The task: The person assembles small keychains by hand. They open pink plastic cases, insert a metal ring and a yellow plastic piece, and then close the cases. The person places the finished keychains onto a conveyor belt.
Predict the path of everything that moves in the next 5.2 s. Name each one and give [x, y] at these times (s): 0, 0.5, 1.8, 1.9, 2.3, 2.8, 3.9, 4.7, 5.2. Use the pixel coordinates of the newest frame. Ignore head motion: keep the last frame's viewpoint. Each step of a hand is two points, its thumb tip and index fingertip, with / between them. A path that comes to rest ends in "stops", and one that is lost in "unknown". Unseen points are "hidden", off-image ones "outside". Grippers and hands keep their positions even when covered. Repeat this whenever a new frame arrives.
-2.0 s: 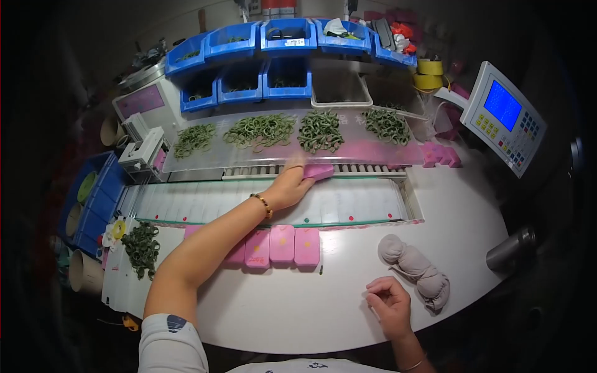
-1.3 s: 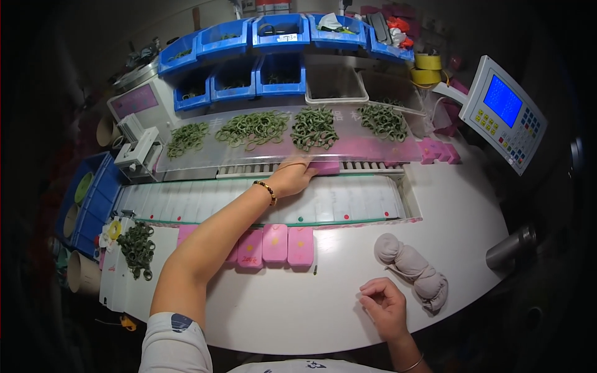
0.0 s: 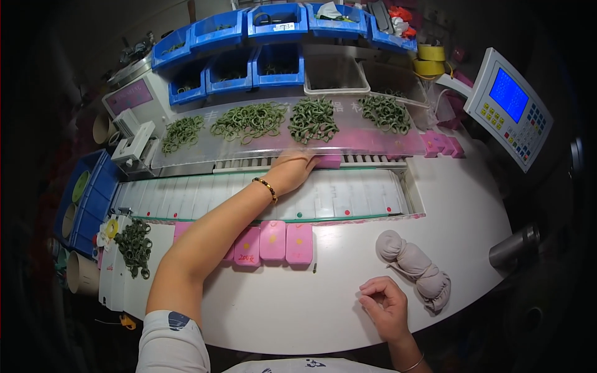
pink rectangular case: [327, 160] [334, 156] [335, 154] [335, 154] [335, 154] [335, 154] [335, 154] [335, 154] [346, 152]
left hand: [320, 163]/[315, 156] [333, 162]/[322, 156] [301, 156]/[298, 154] [296, 157]/[294, 155] [340, 189]/[339, 177] [402, 178]/[392, 167] [409, 175]/[405, 158] [298, 191]/[296, 171] [342, 177]/[338, 164]

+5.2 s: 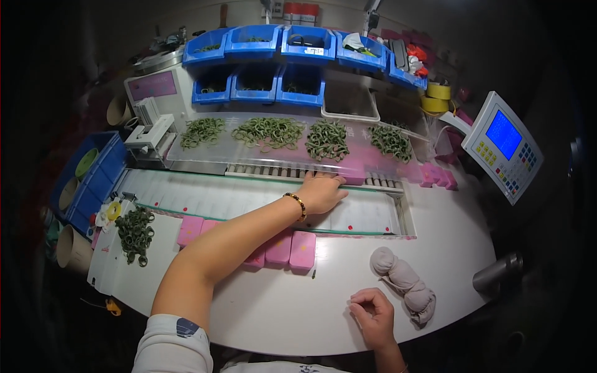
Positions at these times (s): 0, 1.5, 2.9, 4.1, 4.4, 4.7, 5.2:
pink rectangular case: hidden hidden [229, 146] [328, 174] stops
left hand: [344, 196]/[340, 184] [221, 288]/[220, 265] [245, 151]/[236, 144] [323, 180]/[315, 165] [318, 187]/[312, 170] [296, 258]/[308, 237] [242, 368]/[255, 360]
right hand: [351, 306]/[355, 302] [317, 287]/[322, 259] [334, 313]/[337, 309] [337, 319]/[338, 316] [335, 318]/[335, 315] [332, 321]/[331, 316] [270, 351]/[262, 345]

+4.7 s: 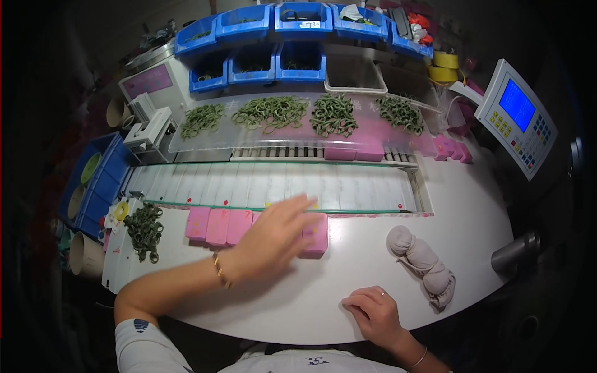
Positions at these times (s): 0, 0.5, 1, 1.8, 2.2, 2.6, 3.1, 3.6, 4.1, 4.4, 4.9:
pink case with yellow dot: [316, 235] [316, 235] [316, 235] [314, 236] [313, 251] [317, 269] [316, 273] [312, 264] [315, 279] stops
dark green ring: hidden hidden hidden hidden hidden hidden hidden [313, 270] [317, 285] [314, 283] [336, 273]
pink and yellow insert piece: hidden hidden hidden hidden hidden hidden hidden hidden [326, 283] [332, 277] [344, 267]
pink and yellow insert piece: hidden hidden hidden hidden hidden hidden hidden hidden [307, 284] [314, 274] [324, 258]
left hand: [307, 242]/[318, 219] [259, 359]/[272, 350] [257, 364]/[270, 358] [303, 228]/[315, 206] [312, 272]/[314, 225] [304, 286]/[317, 253] [305, 290]/[315, 260] [294, 266]/[309, 257] [314, 300]/[319, 268] [315, 304]/[320, 265] [313, 306]/[319, 254]
right hand: [348, 306]/[347, 302] [286, 341]/[277, 335] [277, 336]/[267, 327] [315, 262]/[321, 205] [305, 276]/[316, 234] [330, 281]/[326, 261] [333, 284]/[322, 276] [326, 284]/[327, 288] [335, 312]/[325, 311] [326, 300]/[319, 284] [336, 280]/[339, 262]

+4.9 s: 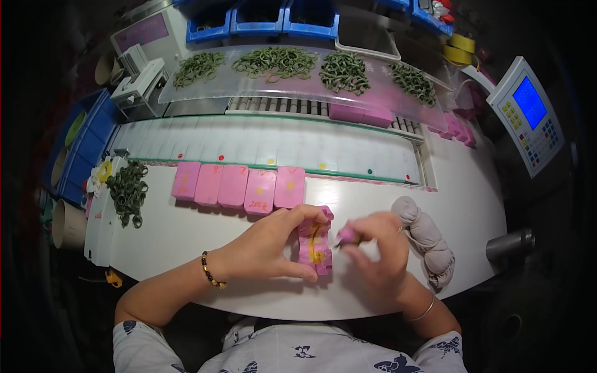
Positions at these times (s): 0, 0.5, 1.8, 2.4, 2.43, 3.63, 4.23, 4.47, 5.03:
pink case with yellow dot: [315, 243] [314, 239] [314, 247] [327, 265] stops
dark green ring: [343, 242] [348, 212] [348, 212] [349, 200] [352, 197] [332, 202] [336, 197] [342, 202] [342, 208]
pink and yellow insert piece: [351, 235] [355, 211] [355, 211] [358, 201] [360, 198] [345, 206] [354, 210] [362, 209] [364, 208]
pink and yellow insert piece: [330, 224] [341, 207] [341, 207] [340, 197] [343, 193] hidden hidden hidden hidden
knotted gray cloth pouch: [426, 238] [426, 238] [404, 240] [425, 227] stops
left hand: [314, 278]/[323, 219] [316, 278]/[322, 213] [314, 273]/[321, 232] [332, 279]/[337, 263] [331, 266]/[336, 246] [334, 210]/[335, 202] [314, 190]/[325, 184] [324, 204]/[330, 194] [325, 213]/[321, 211]
right hand: [342, 249]/[347, 229] [384, 217]/[394, 186] [384, 248]/[374, 226] [354, 207]/[353, 198] [357, 203]/[355, 196] [346, 203]/[343, 209] [360, 193]/[343, 195] [342, 207]/[338, 204] [337, 214]/[341, 208]

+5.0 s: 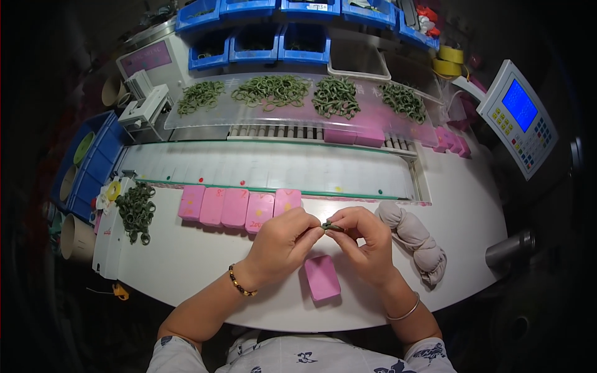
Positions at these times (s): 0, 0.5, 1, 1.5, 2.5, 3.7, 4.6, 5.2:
pink and yellow insert piece: [355, 226] [356, 225] [367, 222] [361, 224] [450, 101] [348, 245] [345, 253] [334, 242]
pink and yellow insert piece: hidden hidden [299, 239] [291, 230] hidden [326, 239] [328, 251] [328, 249]
left hand: [319, 231]/[316, 230] [322, 231]/[323, 236] [323, 234]/[329, 234] [317, 227]/[319, 222] [311, 232]/[316, 228] [321, 248]/[321, 227] [325, 262]/[322, 240] [321, 262]/[333, 258]
right hand: [331, 232]/[334, 226] [337, 229]/[343, 224] [345, 228]/[353, 222] [340, 225]/[340, 213] [441, 83]/[433, 85] [346, 258]/[355, 237] [345, 264]/[347, 247] [323, 269]/[333, 232]

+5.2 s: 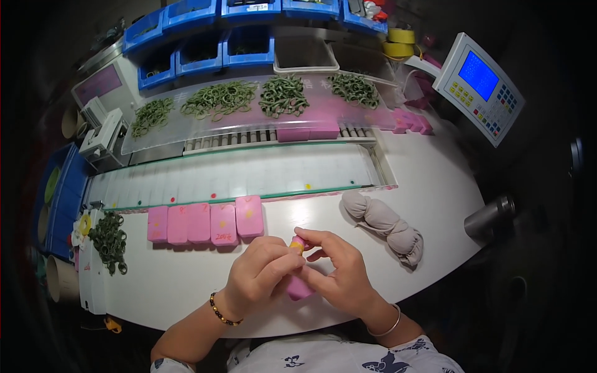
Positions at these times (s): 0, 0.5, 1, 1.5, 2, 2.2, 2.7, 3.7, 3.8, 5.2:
pink case with yellow dot: [298, 283] [298, 283] [298, 283] [298, 283] [298, 283] [298, 283] [297, 277] [289, 271] [288, 271] [299, 277]
pink and yellow insert piece: [298, 242] [362, 181] [371, 201] [358, 196] [374, 196] [361, 200] [358, 213] [309, 287] [310, 288] hidden
pink and yellow insert piece: [294, 251] [353, 197] [368, 218] [352, 211] [368, 213] [358, 214] [353, 228] [306, 302] [307, 303] hidden
left hand: [292, 264]/[300, 258] [298, 260]/[299, 242] [290, 256]/[292, 233] [290, 253]/[291, 232] [282, 247]/[280, 226] [277, 253]/[275, 231] [297, 300]/[295, 269] [285, 285]/[288, 273] [292, 290]/[289, 275] [301, 308]/[311, 296]
right hand: [294, 270]/[298, 232] [346, 210]/[349, 184] [363, 222]/[369, 205] [348, 218]/[349, 196] [371, 218]/[379, 206] [359, 219]/[364, 209] [351, 237]/[363, 207] [299, 308]/[317, 277] [300, 309]/[318, 278] [293, 298]/[310, 267]

